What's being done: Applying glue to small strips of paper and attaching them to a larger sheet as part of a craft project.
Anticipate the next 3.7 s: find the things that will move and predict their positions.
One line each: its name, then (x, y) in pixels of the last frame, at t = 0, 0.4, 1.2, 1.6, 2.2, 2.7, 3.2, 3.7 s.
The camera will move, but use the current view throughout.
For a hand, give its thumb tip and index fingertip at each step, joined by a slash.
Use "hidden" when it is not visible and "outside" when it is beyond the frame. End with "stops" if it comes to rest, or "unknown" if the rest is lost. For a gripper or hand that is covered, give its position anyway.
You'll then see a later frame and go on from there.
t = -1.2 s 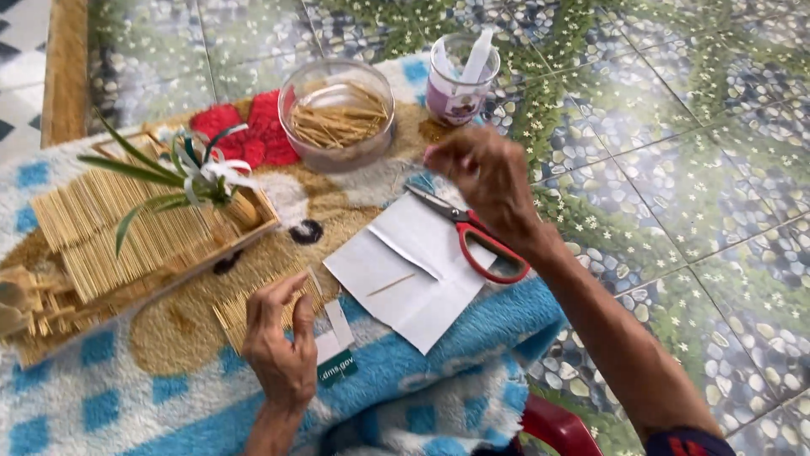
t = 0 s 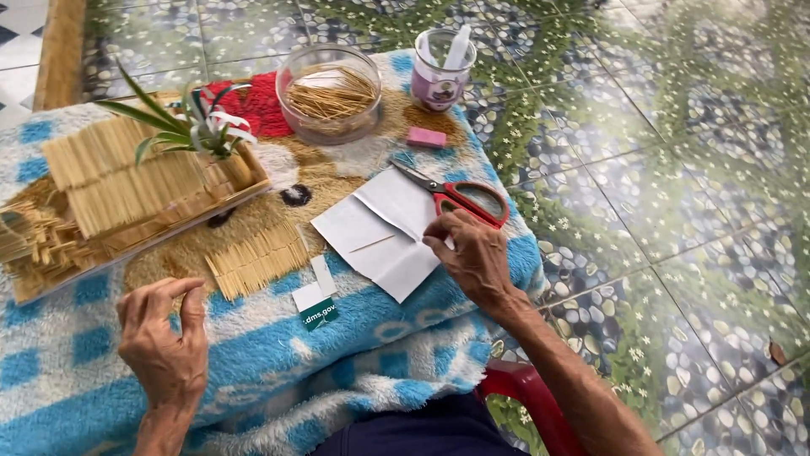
narrow white paper strip: (386, 215) (386, 215) (383, 216) (387, 216) (384, 215) (398, 198) (421, 183) (395, 206)
left hand: (200, 285)/(192, 284) (198, 285)/(191, 283) (254, 273)/(247, 263) (355, 204)/(359, 191) (354, 205)/(355, 196) (326, 184)/(331, 176) (256, 266)/(256, 264) (218, 290)/(215, 280)
right hand: (427, 237)/(431, 236) (410, 240)/(423, 223) (412, 233)/(423, 223) (418, 235)/(423, 224) (416, 234)/(421, 224) (436, 217)/(440, 214) (456, 203)/(464, 200) (434, 219)/(440, 216)

